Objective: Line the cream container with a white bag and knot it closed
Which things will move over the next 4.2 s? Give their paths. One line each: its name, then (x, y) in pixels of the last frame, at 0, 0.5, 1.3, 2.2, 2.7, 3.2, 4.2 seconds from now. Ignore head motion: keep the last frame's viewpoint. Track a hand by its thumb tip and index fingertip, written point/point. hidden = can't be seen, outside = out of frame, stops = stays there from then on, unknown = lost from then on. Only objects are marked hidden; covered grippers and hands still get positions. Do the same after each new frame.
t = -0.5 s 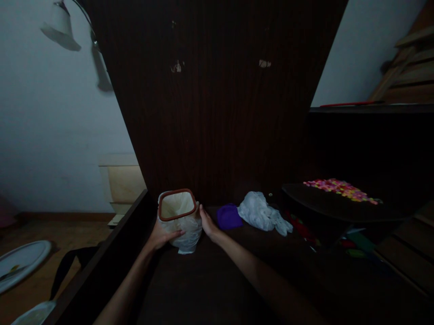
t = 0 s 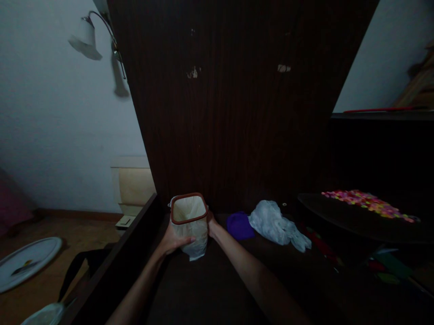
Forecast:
white plastic bag: (191, 233) (191, 233) (192, 234) (190, 228) (190, 223) (191, 225) (194, 225)
left hand: (194, 238)/(183, 209) (194, 240)/(186, 210) (195, 237)/(185, 204) (177, 233)/(179, 232) (180, 219)/(179, 218) (155, 218)/(152, 215) (195, 233)/(175, 221)
right hand: (195, 203)/(190, 206) (195, 204)/(195, 203) (212, 206)/(202, 205) (205, 215)/(205, 216) (203, 208)/(204, 208) (226, 205)/(225, 208) (210, 204)/(209, 208)

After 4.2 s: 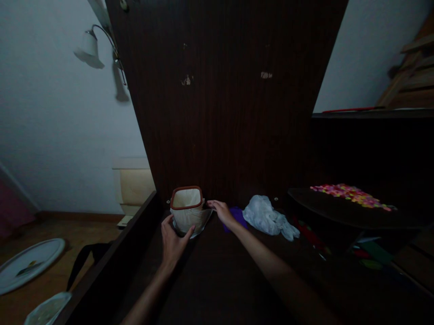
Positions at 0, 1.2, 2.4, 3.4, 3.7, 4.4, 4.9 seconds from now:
left hand: (191, 225)/(173, 215) (171, 212)/(182, 207) (161, 209)/(159, 205) (218, 274)/(223, 250) stops
right hand: (206, 199)/(205, 203) (198, 199)/(196, 202) (226, 200)/(222, 207) (236, 272)/(229, 251) stops

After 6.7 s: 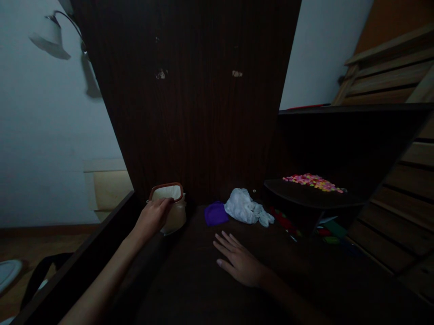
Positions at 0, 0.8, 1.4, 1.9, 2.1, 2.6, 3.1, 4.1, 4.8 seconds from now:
brown plastic rim: (167, 192) (191, 219) (200, 227) (161, 202) (145, 237) (143, 263) (152, 261) stops
cream container: (170, 209) (193, 244) (202, 249) (198, 251) (199, 254) (206, 236) stops
white plastic bag: (173, 215) (195, 253) (205, 258) (196, 258) (198, 261) (208, 257) (207, 245) (147, 247) (127, 263)
left hand: (170, 205)/(173, 202) (181, 242)/(198, 238) (206, 248)/(213, 250) (170, 227)/(173, 222) (155, 256)/(157, 251) (150, 288)/(154, 283) (152, 292)/(156, 274) (128, 260)/(128, 242) (123, 254)/(116, 260)

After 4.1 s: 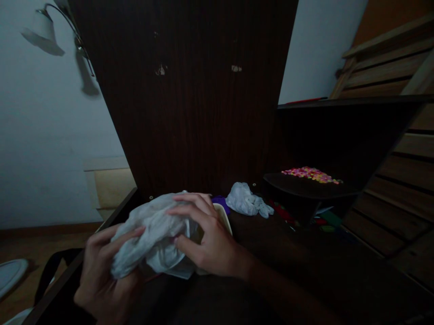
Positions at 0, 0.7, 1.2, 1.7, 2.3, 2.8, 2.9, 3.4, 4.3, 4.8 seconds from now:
cream container: (220, 222) (220, 222) (220, 222) (220, 222) (220, 222) (220, 222) (220, 222) (220, 222) (220, 222) (209, 234)
white plastic bag: (157, 237) (137, 252) (169, 226) (164, 227) (177, 200) (170, 189) (172, 192) (172, 201) (168, 200) (168, 200)
left hand: (142, 248)/(140, 232) (135, 244)/(128, 250) (179, 251)/(162, 221) (176, 241)/(178, 238) (168, 215)/(173, 206) (161, 197)/(164, 195) (166, 197)/(167, 197) (166, 204)/(167, 205) (184, 199)/(183, 192) (202, 245)/(197, 206)
right hand: (174, 240)/(164, 217) (169, 226)/(164, 197) (177, 226)/(177, 211) (180, 212)/(170, 203) (179, 221)/(177, 198) (236, 179)/(234, 169) (243, 176)/(240, 169) (234, 186)/(231, 181) (248, 182)/(245, 179) (246, 199)/(248, 200)

